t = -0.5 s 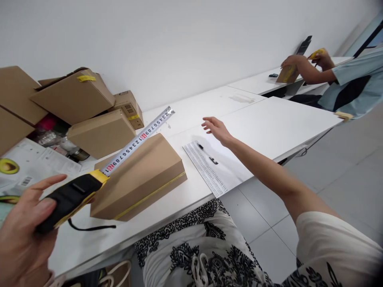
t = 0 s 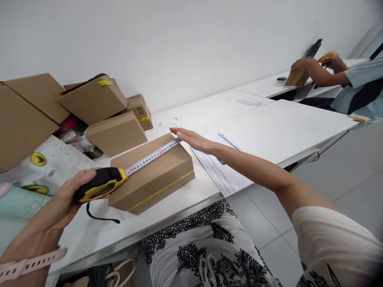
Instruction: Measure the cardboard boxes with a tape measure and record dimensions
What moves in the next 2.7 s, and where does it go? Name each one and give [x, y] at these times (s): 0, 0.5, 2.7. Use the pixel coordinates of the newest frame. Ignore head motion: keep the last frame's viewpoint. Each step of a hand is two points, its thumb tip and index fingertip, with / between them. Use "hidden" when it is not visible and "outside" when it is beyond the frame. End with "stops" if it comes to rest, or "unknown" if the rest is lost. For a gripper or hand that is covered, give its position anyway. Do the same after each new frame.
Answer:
yellow and black tape measure: [102, 184] hidden [188, 237]
right hand: [175, 132]/[168, 129] [170, 151]/[162, 147] [157, 130]/[148, 135]

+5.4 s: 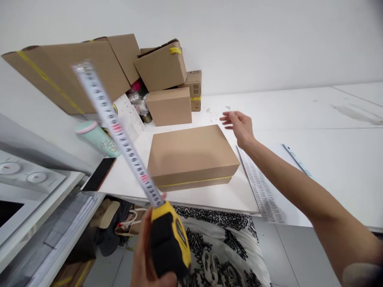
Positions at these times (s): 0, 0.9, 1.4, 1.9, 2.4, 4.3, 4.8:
yellow and black tape measure: [169, 242] [158, 159] [156, 160] [217, 230] [214, 219] [208, 236] [159, 134]
cardboard box with yellow tape stripe: [191, 157] [191, 132] [195, 146] [185, 147] stops
left hand: [171, 256]/[160, 202] [157, 156]/[160, 147] [153, 152]/[163, 140] [207, 216]/[224, 200] [201, 202]/[221, 196] [217, 271]/[194, 191] [174, 143]/[160, 112]
right hand: [227, 111]/[222, 118] [218, 121]/[222, 125] [213, 117]/[217, 112] [192, 108]/[191, 115] [190, 113]/[191, 120] [223, 148]/[210, 152] [281, 158]/[281, 161]

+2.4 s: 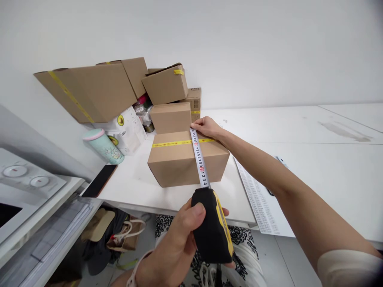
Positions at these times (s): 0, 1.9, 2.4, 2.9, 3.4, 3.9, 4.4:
yellow and black tape measure: [211, 225] [205, 243] [162, 143] [161, 151] stops
pen with black cap: hidden hidden [264, 176] [270, 166] [283, 164] [287, 162] [286, 162]
left hand: [200, 201]/[217, 200] [213, 270]/[193, 195] [176, 152]/[165, 123] [237, 189]/[249, 172] [271, 196]/[263, 177] stops
right hand: [190, 126]/[192, 132] [218, 156]/[207, 159] [275, 169]/[275, 173] [268, 160]/[259, 157] [272, 157]/[264, 158] [264, 161]/[268, 165] [265, 165]/[270, 168]

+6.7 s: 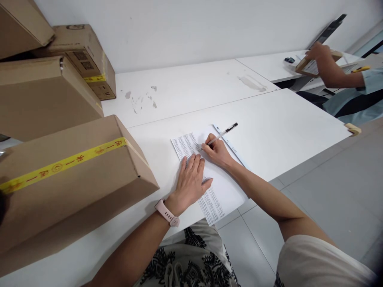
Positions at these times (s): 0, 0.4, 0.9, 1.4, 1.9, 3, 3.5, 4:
yellow and black tape measure: [2, 206] [2, 206] [2, 206] [2, 206] [2, 206] [2, 206] [2, 206] outside
pen with black cap: [220, 136] [220, 135] [221, 135] [220, 135] [221, 134] [225, 138] [197, 155] [197, 155]
left hand: [212, 177]/[203, 160] [212, 176]/[204, 160] [212, 176]/[203, 160] [212, 176]/[204, 160] [212, 176]/[204, 160] [212, 178]/[203, 160] [180, 207]/[186, 201] outside
right hand: [203, 146]/[208, 146] [203, 146]/[208, 146] [203, 145]/[209, 146] [204, 145]/[209, 146] [204, 145]/[209, 146] [205, 139]/[206, 140] [208, 139]/[199, 134] [204, 138]/[198, 134]

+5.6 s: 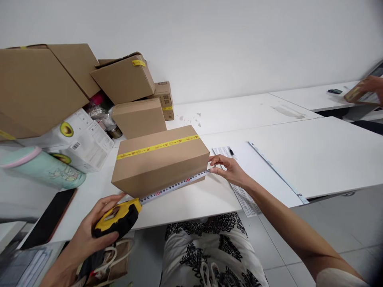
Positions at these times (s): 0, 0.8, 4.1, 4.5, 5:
yellow and black tape measure: [117, 219] [118, 176] hidden outside outside
cardboard box with yellow tape stripe: [160, 161] [191, 179] stops
left hand: [122, 222]/[121, 198] [125, 158]/[133, 164] unknown
right hand: [209, 170]/[212, 167] [225, 139]/[220, 142] [183, 145]/[195, 146] stops

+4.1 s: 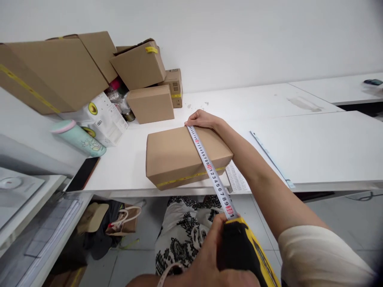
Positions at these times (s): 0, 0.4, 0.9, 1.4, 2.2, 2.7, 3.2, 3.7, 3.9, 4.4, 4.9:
yellow and black tape measure: hidden outside outside [187, 213] [142, 149] [186, 194] [195, 201] [203, 200] [204, 203] [181, 190] [152, 156]
cardboard box with yellow tape stripe: [187, 156] [187, 156] [187, 156] [187, 156] [186, 134] [179, 128] [179, 128] [179, 128] [179, 128] [179, 128] [187, 129]
right hand: [184, 125]/[195, 127] [185, 126]/[195, 128] [185, 126]/[194, 128] [231, 136]/[227, 137] [208, 117]/[213, 106] [198, 100]/[193, 99] unknown

